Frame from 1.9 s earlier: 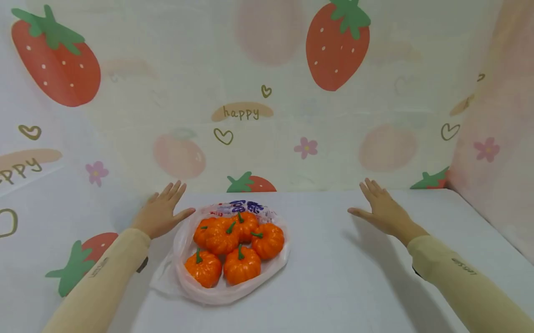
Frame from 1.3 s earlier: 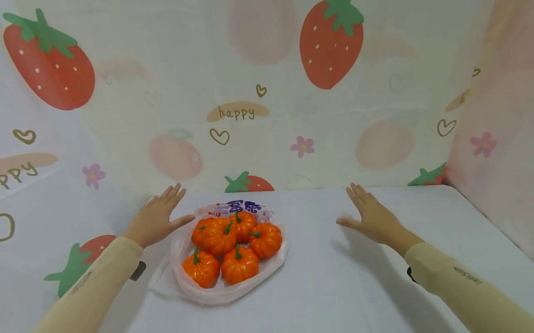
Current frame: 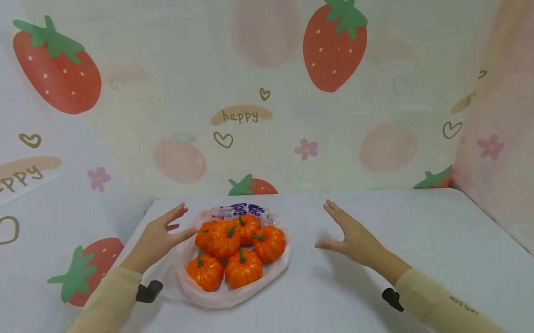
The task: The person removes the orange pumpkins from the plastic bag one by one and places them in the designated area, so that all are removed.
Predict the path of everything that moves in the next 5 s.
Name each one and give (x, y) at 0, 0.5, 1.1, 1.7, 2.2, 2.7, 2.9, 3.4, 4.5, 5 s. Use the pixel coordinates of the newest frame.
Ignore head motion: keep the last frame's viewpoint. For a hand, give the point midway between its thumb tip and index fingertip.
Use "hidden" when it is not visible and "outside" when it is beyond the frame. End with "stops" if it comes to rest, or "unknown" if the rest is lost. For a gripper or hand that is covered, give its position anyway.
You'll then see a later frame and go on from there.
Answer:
small orange pumpkin: (270, 244) (270, 244) (270, 244) (270, 244) (269, 244) (268, 243) (268, 243) (270, 240) (313, 216) (325, 222)
right hand: (313, 219) (295, 221) (283, 226) (269, 231) (265, 233) (263, 234) (263, 234) (265, 231) (310, 210) (321, 214)

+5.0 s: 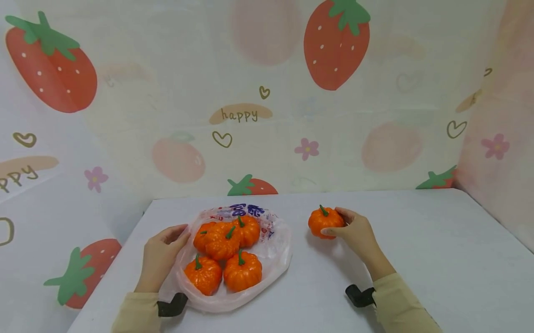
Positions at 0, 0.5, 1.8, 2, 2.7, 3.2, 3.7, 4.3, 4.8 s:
right hand: (321, 215) (322, 219) (324, 224) (326, 224) (311, 209) (260, 225) (236, 229) (227, 230) (224, 230)

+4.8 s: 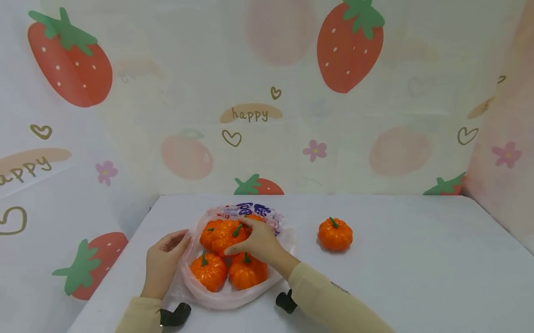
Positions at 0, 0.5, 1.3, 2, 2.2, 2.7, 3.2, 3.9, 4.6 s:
small orange pumpkin: (229, 239) (228, 238) (253, 227) (306, 224) (321, 224) (351, 223) (375, 223) (388, 227) (385, 231)
right hand: (231, 228) (229, 228) (253, 216) (302, 215) (316, 215) (344, 214) (366, 215) (380, 218) (377, 221)

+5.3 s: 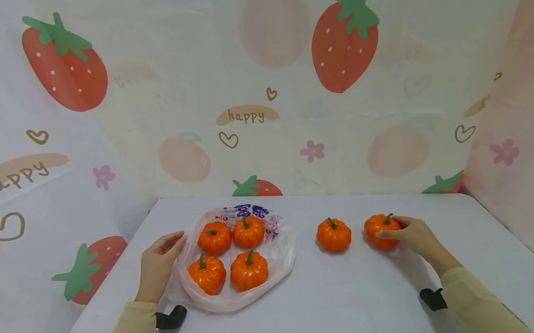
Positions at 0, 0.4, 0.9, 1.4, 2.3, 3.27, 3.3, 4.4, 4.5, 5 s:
small orange pumpkin: (249, 271) (249, 271) (249, 271) (249, 271) (249, 271) (249, 271) (249, 271) (257, 260) (260, 259) (295, 257)
right hand: (375, 220) (375, 219) (374, 221) (339, 229) (280, 238) (246, 252) (246, 252) (254, 250) (257, 249) (290, 247)

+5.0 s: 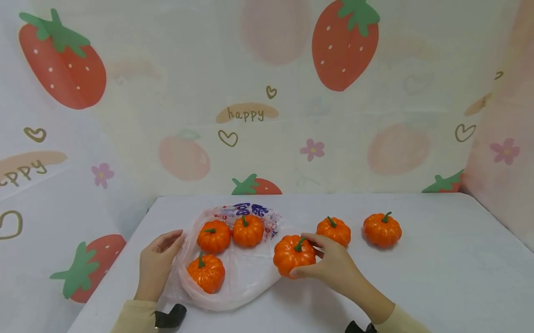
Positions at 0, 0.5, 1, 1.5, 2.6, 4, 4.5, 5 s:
small orange pumpkin: (295, 256) (328, 260) (355, 263) (382, 262) (434, 245) hidden hidden (432, 232)
right hand: (289, 246) (324, 249) (349, 250) (377, 248) (427, 231) unknown

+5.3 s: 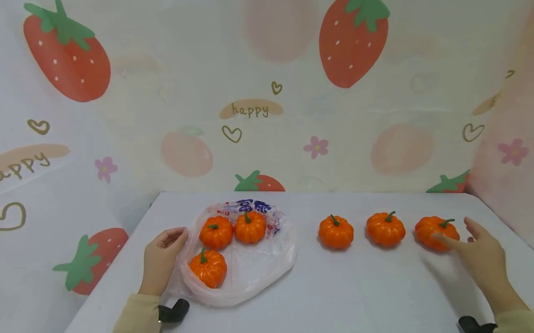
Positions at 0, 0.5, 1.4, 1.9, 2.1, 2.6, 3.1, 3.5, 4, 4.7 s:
right hand: (437, 219) (382, 228) (286, 248) (259, 248) (249, 247) (229, 249) (215, 255) (213, 257) (212, 258) (216, 256)

